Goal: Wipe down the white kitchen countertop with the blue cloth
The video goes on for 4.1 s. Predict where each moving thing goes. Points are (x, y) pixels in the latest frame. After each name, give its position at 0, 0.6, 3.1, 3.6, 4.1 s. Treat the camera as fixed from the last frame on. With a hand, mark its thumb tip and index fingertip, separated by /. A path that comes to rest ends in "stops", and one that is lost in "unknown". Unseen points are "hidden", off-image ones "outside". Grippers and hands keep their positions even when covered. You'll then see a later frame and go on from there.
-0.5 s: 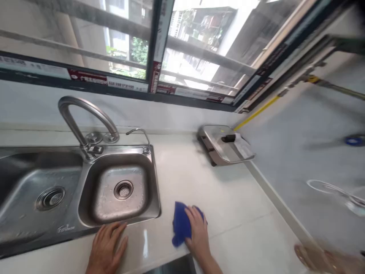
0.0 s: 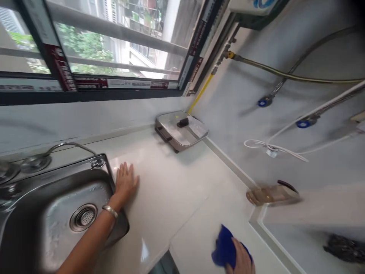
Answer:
blue cloth: (228, 248) (228, 186) outside outside outside
left hand: (137, 177)/(131, 166) (142, 164)/(132, 156) unknown
right hand: (230, 261)/(235, 238) (226, 188)/(233, 184) outside outside outside

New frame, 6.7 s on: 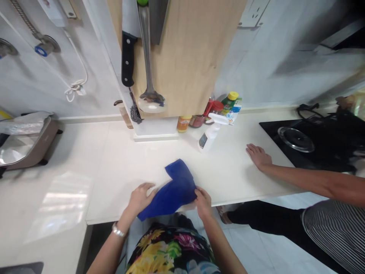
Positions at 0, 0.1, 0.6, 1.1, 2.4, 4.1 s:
blue cloth: (173, 191) (174, 190) (180, 190) (173, 153) (162, 189) (205, 170)
left hand: (156, 191)/(156, 187) (168, 186)/(167, 184) (170, 176)/(169, 177) (141, 153)/(136, 153) (143, 206)/(143, 213) (96, 244)/(84, 236)
right hand: (195, 188)/(193, 187) (192, 188)/(191, 189) (208, 175)/(203, 173) (204, 149)/(200, 144) (184, 196)/(182, 194) (191, 172)/(186, 162)

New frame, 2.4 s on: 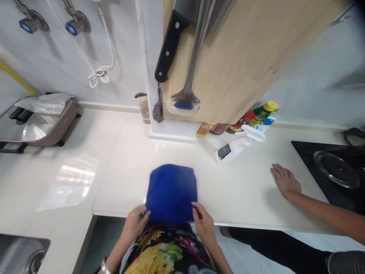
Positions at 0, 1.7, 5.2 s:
blue cloth: (172, 194) (219, 182) (255, 227)
left hand: (151, 209)/(149, 215) (100, 234)/(90, 222) unknown
right hand: (195, 208)/(192, 203) (204, 181)/(199, 169) (241, 221)/(244, 211)

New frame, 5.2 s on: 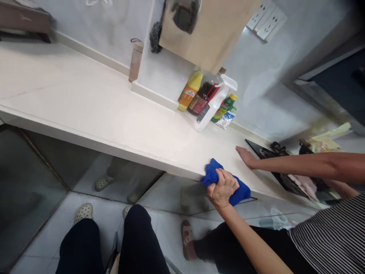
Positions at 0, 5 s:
blue cloth: (226, 183) (79, 105)
right hand: (212, 183)/(215, 168) (53, 113)/(70, 103)

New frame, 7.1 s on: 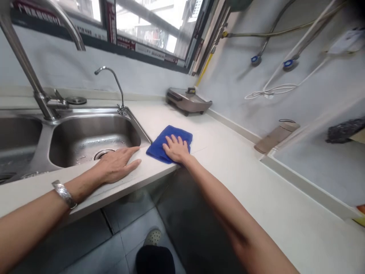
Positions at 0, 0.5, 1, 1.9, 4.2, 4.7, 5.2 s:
blue cloth: (170, 145) (178, 147) (179, 140) (268, 191) outside (132, 175) (176, 155)
left hand: (140, 160)/(139, 149) (168, 150)/(167, 142) (190, 142)/(185, 135) (290, 205)/(278, 188) outside (142, 187)/(139, 162) (184, 164)/(181, 147)
right hand: (160, 143)/(164, 137) (251, 217)/(238, 199) (274, 258)/(270, 225) (349, 269)/outside unknown

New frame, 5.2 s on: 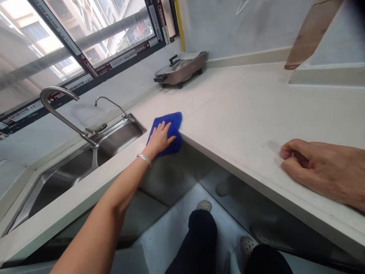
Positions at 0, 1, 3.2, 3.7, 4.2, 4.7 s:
blue cloth: (165, 133) (110, 177) hidden (154, 111) (157, 121) (231, 123)
left hand: (175, 137)/(170, 124) (116, 179)/(116, 163) unknown
right hand: (286, 161)/(289, 161) (277, 166)/(273, 167) unknown

